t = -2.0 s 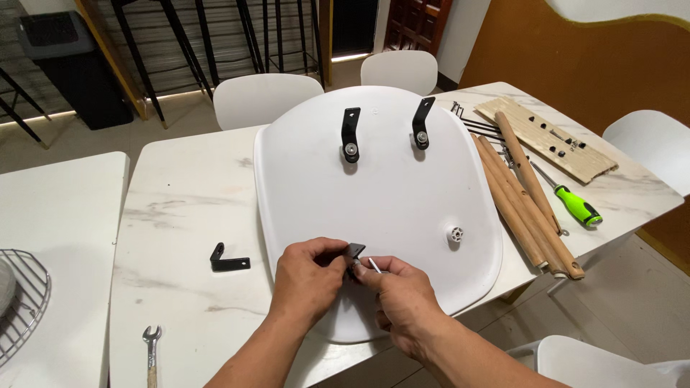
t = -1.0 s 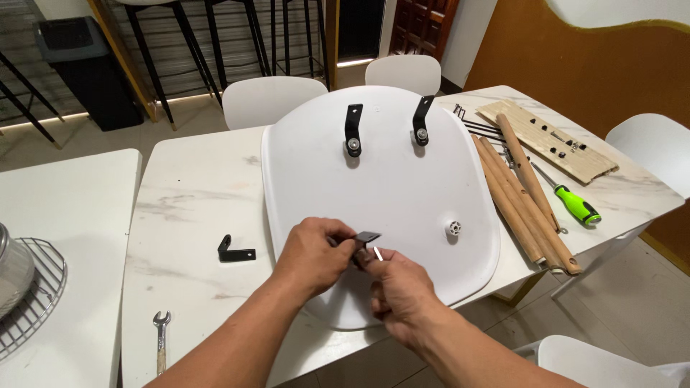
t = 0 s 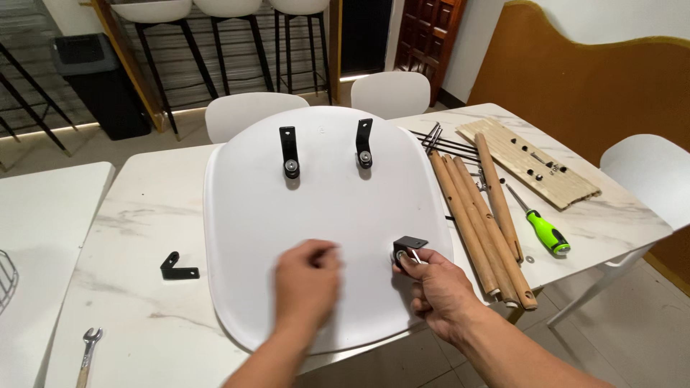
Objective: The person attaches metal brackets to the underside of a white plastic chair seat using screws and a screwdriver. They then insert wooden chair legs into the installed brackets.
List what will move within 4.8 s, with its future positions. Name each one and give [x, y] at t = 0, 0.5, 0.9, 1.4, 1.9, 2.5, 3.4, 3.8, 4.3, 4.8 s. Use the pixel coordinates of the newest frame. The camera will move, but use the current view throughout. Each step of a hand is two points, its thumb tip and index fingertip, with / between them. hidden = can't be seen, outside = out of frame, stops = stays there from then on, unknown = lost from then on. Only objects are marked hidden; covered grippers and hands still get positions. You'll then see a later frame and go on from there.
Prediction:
black metal L-bracket: [176, 269] [176, 269] [175, 278] [171, 267] [234, 295] [253, 283] [287, 277] [284, 269] [283, 268] [278, 267]
left hand: [331, 256]/[337, 254] [148, 272]/[134, 292] [170, 279]/[163, 286] [171, 263]/[175, 263] [238, 289]/[249, 290] [247, 293]/[262, 279] [280, 272]/[281, 270] [280, 263]/[280, 259] [277, 260]/[281, 258] [272, 256]/[282, 257]
right hand: [406, 258]/[400, 258] [402, 254]/[399, 256] [411, 257]/[406, 259] [415, 257]/[413, 257] [419, 261]/[412, 259] [414, 260]/[414, 273] [406, 263]/[411, 272] [409, 262]/[411, 268] [409, 252]/[407, 254] [405, 251]/[403, 254]

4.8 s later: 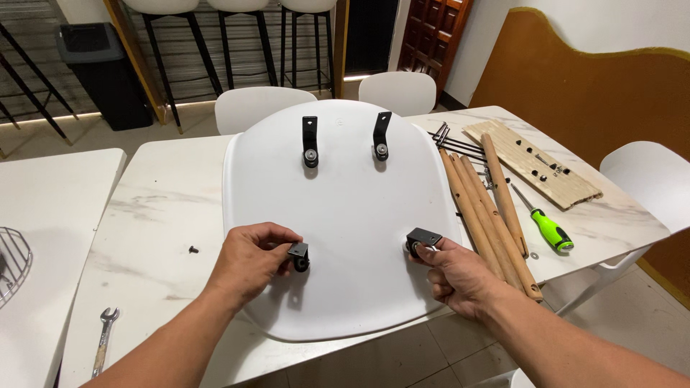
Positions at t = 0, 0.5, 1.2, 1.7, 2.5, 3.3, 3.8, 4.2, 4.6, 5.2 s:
black metal bracket with bolt: [420, 238] [429, 236] [426, 239] [427, 242] [426, 240] [431, 234] [431, 241] [435, 240] [436, 243] [423, 174]
black metal L-bracket: [300, 254] [300, 255] [301, 258] [301, 258] [302, 259] [257, 248] [214, 280] stops
silver hex key: [431, 248] [436, 245] [434, 249] [434, 251] [434, 249] [434, 244] [435, 251] [438, 252] [439, 252] [476, 165]
left hand: [292, 244]/[301, 246] [293, 245]/[301, 249] [292, 246]/[302, 249] [293, 248]/[302, 250] [293, 249]/[302, 251] [243, 242]/[246, 238] [198, 288]/[203, 284] [210, 287]/[198, 283] [213, 287]/[195, 279] [403, 172]/[415, 179]
right hand: [420, 245]/[417, 248] [428, 245]/[422, 250] [424, 246]/[421, 259] [424, 251]/[420, 261] [425, 249]/[421, 260] [429, 246]/[422, 252] [426, 248]/[420, 260] [433, 252]/[428, 257] [432, 248]/[424, 261] [447, 158]/[456, 140]

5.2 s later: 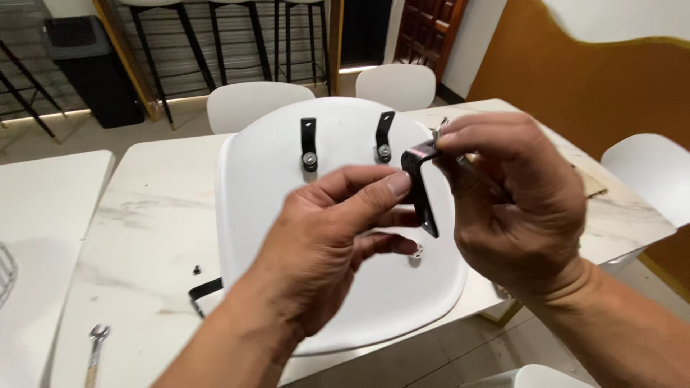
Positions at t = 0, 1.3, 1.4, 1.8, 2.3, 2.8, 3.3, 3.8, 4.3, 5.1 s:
black metal bracket with bolt: [418, 181] [408, 276] [409, 275] [411, 276] [415, 270] [415, 244] [418, 233] [450, 248] [429, 262] [424, 251]
black metal L-bracket: [199, 293] [199, 293] [199, 293] [195, 289] [183, 208] [280, 191] [288, 195] [195, 308] [189, 315] hidden
silver hex key: [474, 172] [436, 270] [439, 269] [441, 270] [444, 263] [446, 237] [450, 226] [468, 251] [440, 276] [436, 262]
left hand: [397, 179]/[409, 185] [393, 279]/[392, 286] [366, 275]/[366, 280] [196, 298]/[187, 295] [174, 190]/[151, 193] [276, 152]/[258, 154] [301, 164]/[280, 165] [199, 310]/[198, 317] [185, 320]/[184, 339] [245, 274]/[219, 266]
right hand: [443, 164]/[454, 146] [427, 270]/[422, 253] [428, 269]/[424, 252] [426, 266]/[425, 251] [425, 259]/[428, 248] [428, 237]/[431, 221] [432, 226]/[436, 208] [453, 245]/[456, 239] [425, 273]/[413, 277] [423, 258]/[418, 263]

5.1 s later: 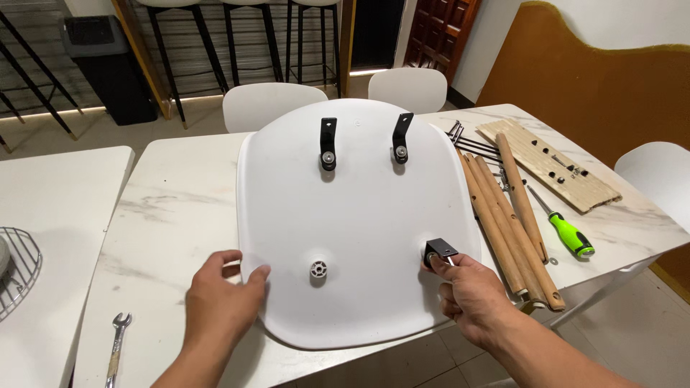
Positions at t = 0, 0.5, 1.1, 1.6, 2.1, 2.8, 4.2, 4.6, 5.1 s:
black metal bracket with bolt: [438, 250] [448, 251] [387, 277] [351, 267] [354, 268] [352, 266] [348, 263] stops
silver hex key: [450, 261] [460, 263] [411, 271] [365, 279] [365, 279] [366, 277] [350, 275] [348, 273] [348, 267]
left hand: [261, 270]/[235, 262] [262, 288]/[256, 282] [298, 273]/[289, 265] [329, 273]/[333, 268] [327, 268]/[335, 267] [333, 272]/[338, 271] [337, 265]/[341, 269] [339, 259]/[342, 263] [336, 260]/[339, 261]
right hand: [437, 257]/[431, 262] [446, 261]/[442, 261] [379, 279]/[379, 279] [350, 283]/[346, 278] [350, 279]/[348, 279] [350, 280]/[349, 283] [368, 280]/[361, 285] [360, 276]/[358, 282] [361, 267]/[358, 261]

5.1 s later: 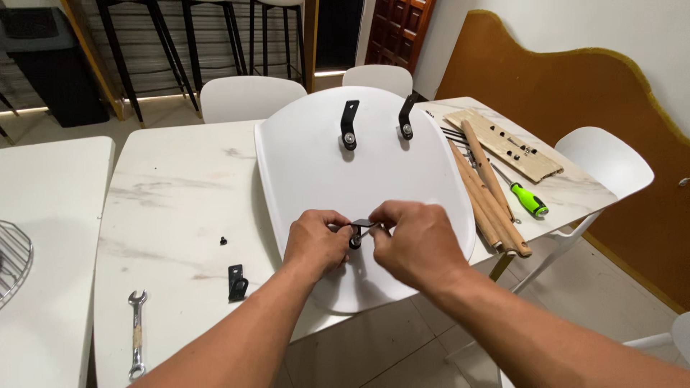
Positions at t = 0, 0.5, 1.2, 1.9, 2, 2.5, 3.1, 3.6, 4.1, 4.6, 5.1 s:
silver hex key: [367, 231] [367, 240] [365, 242] [363, 243] [363, 242] [368, 247] [370, 244] [367, 242] [363, 246] [370, 246] [369, 241]
right hand: [379, 229]/[374, 225] [374, 242]/[372, 243] [362, 261]/[361, 247] [374, 243]/[384, 231] [373, 243]/[394, 253] [373, 262]/[369, 250] [389, 229]/[392, 223] [377, 251]/[379, 243] [365, 260]/[366, 248] [389, 230]/[389, 229] [382, 246]/[383, 257]

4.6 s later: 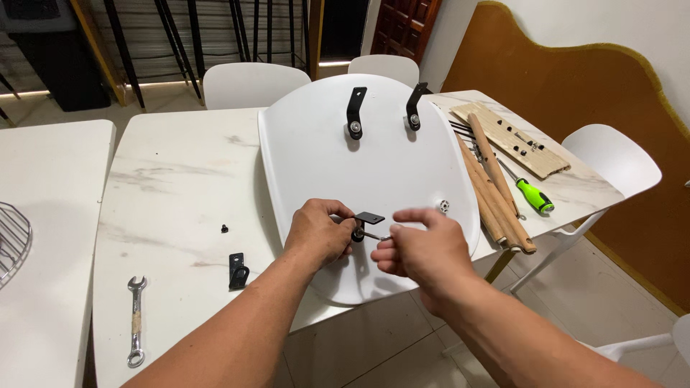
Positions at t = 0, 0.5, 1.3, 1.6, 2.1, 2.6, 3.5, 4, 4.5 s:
right hand: [394, 220]/[393, 220] [386, 236]/[386, 248] [402, 230]/[398, 235] [382, 245]/[393, 269] [362, 257]/[367, 245] [405, 223]/[407, 222] [373, 236]/[370, 239] [388, 226]/[395, 221] [380, 248]/[385, 257]

